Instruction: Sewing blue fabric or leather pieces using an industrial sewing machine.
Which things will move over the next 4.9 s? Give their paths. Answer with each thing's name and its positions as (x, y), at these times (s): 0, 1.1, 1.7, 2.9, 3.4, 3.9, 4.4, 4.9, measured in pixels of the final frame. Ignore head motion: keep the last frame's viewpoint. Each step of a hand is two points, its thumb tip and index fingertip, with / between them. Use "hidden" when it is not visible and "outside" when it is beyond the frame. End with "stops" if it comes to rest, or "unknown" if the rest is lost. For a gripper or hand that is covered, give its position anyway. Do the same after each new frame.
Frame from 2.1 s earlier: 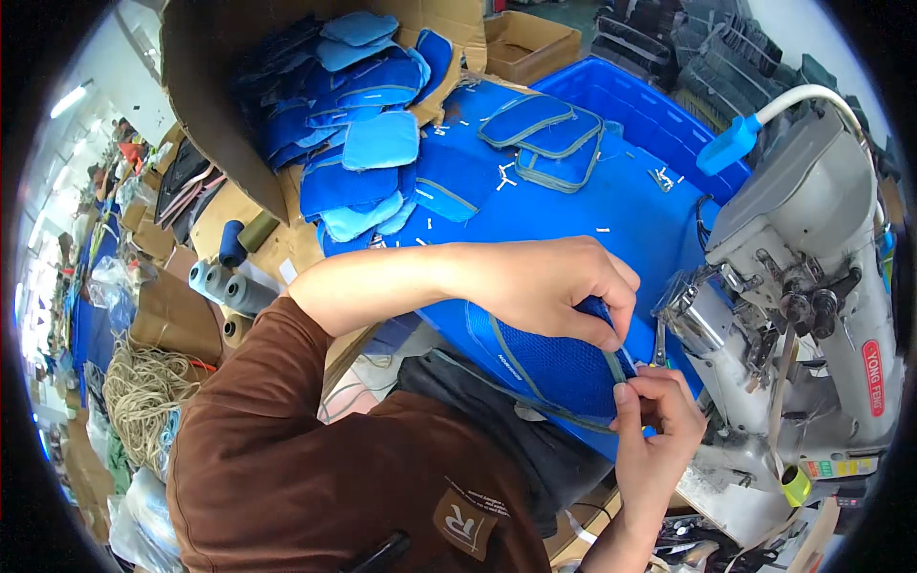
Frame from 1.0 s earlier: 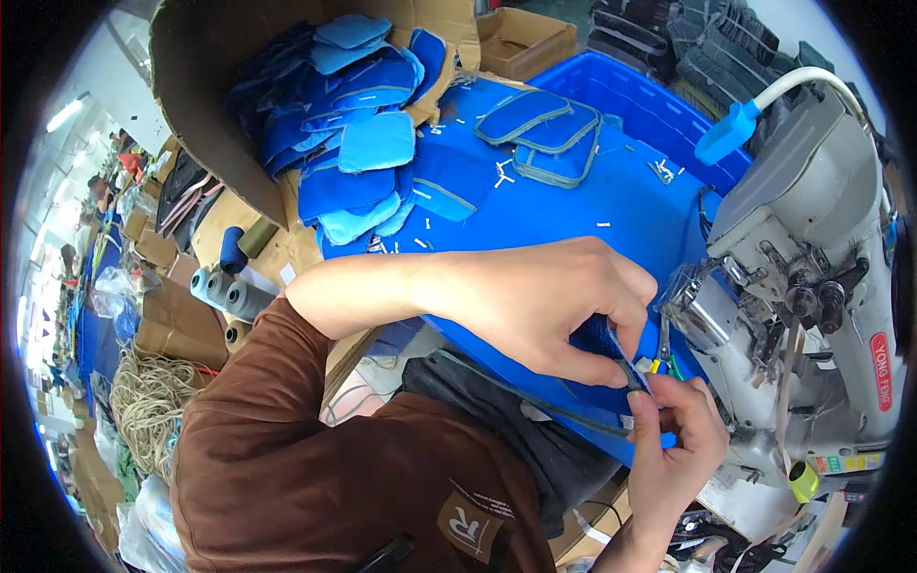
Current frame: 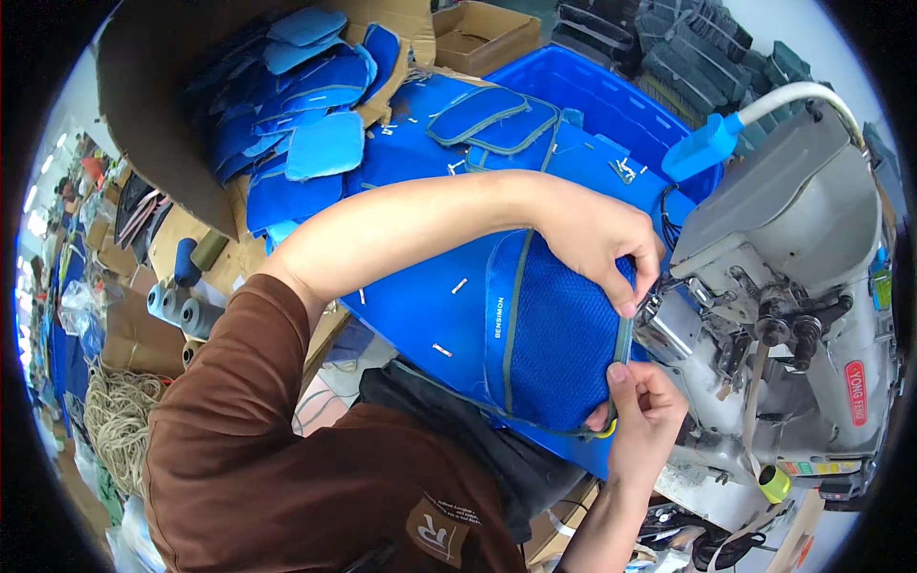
blue fabric panel with mesh pocket: (556, 329) (589, 312) (624, 268) (629, 268) (623, 263) (629, 263) (629, 278) (632, 272)
long grey binding strip: (559, 431) (566, 397) (551, 434) (546, 380) (535, 364) (540, 360) (543, 374) (545, 373)
left hand: (617, 325)/(621, 311) (662, 268)/(675, 249) (622, 353)/(644, 335) (617, 349)/(645, 335) (609, 331)/(638, 322) (608, 331)/(637, 323) (612, 338)/(641, 327) (616, 335)/(644, 329)
right hand: (612, 365)/(608, 375) (650, 321)/(633, 331) (530, 475)/(529, 460) (620, 328)/(619, 332) (595, 322)/(593, 334) (612, 323)/(602, 338) (636, 322)/(622, 327) (631, 327)/(617, 335)

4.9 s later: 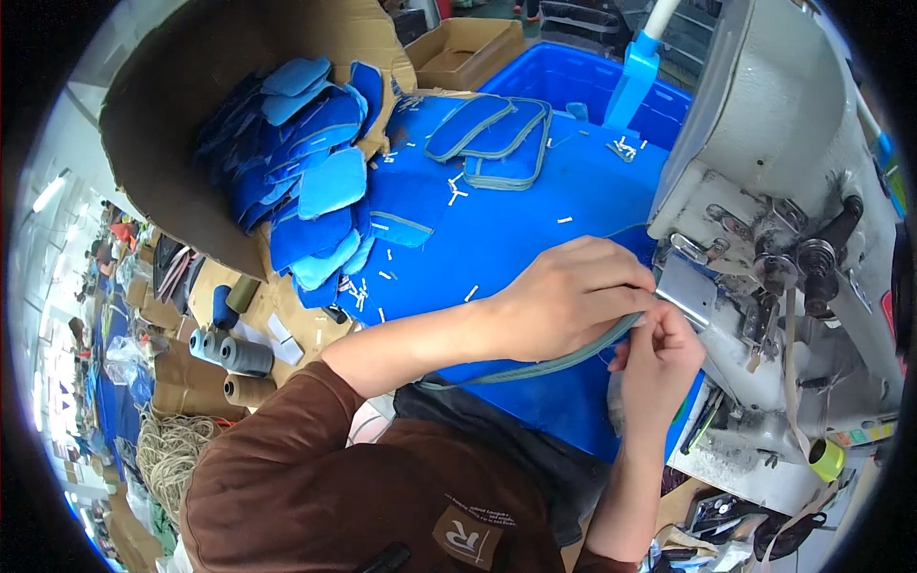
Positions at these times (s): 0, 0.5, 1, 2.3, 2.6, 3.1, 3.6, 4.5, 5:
blue fabric panel with mesh pocket: (628, 246) (626, 248) (628, 243) (631, 244) (636, 253) (589, 363) (621, 348) (627, 254) (628, 246)
right hand: (640, 305)/(627, 317) (636, 306)/(626, 312) (616, 303)/(611, 311) (614, 304)/(607, 322) (621, 304)/(613, 320) (630, 301)/(617, 308) (650, 304)/(641, 315) (643, 310)/(634, 322) (640, 310)/(632, 319)

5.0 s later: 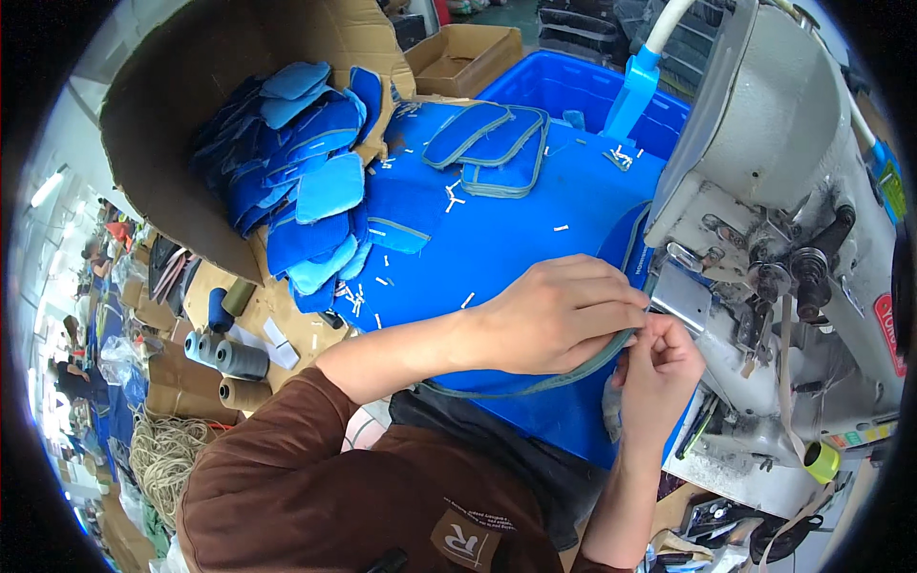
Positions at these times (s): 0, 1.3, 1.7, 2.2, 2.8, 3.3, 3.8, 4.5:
long grey binding strip: (547, 384) (553, 370) (549, 363) (547, 365) (551, 368) (550, 362) (552, 384) (552, 394)
left hand: (614, 334)/(639, 317) (612, 315)/(635, 304) (613, 300)/(635, 292) (606, 299)/(635, 295) (609, 305)/(637, 299) (610, 300)/(636, 294) (623, 332)/(645, 311) (617, 338)/(644, 318)
right hand: (636, 317)/(628, 327) (621, 308)/(616, 318) (605, 302)/(602, 316) (606, 309)/(601, 328) (610, 310)/(606, 329) (621, 305)/(609, 330) (640, 308)/(629, 319) (628, 331)/(623, 347)

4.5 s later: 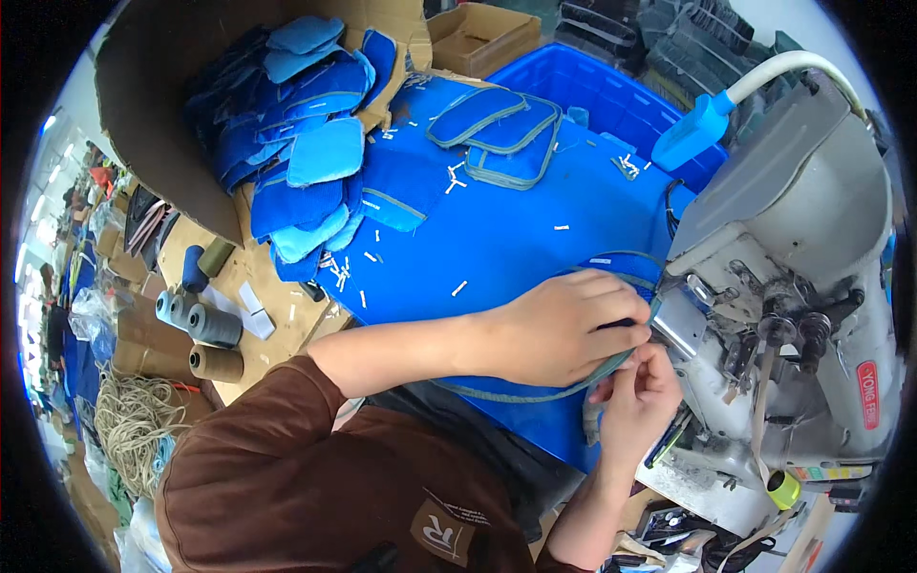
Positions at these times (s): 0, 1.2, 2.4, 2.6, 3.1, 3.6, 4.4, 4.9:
blue fabric panel with mesh pocket: (619, 281) (590, 291) (632, 265) (628, 263) (628, 258) (627, 260) (593, 366) (578, 363)
long grey binding strip: (545, 397) (533, 429) (541, 363) (535, 373) (537, 361) (532, 366) (545, 378) (547, 384)
left hand: (615, 349)/(646, 335) (550, 406)/(526, 454) (625, 323)/(644, 312) (613, 331)/(639, 320) (607, 318)/(642, 313) (615, 333)/(638, 322) (619, 328)/(644, 320) (617, 342)/(645, 332)
right hand: (624, 343)/(617, 358) (601, 362)/(607, 349) (619, 332)/(614, 343) (614, 319)/(608, 332) (603, 317)/(603, 321) (610, 327)/(603, 334) (647, 328)/(633, 340) (626, 343)/(631, 324)

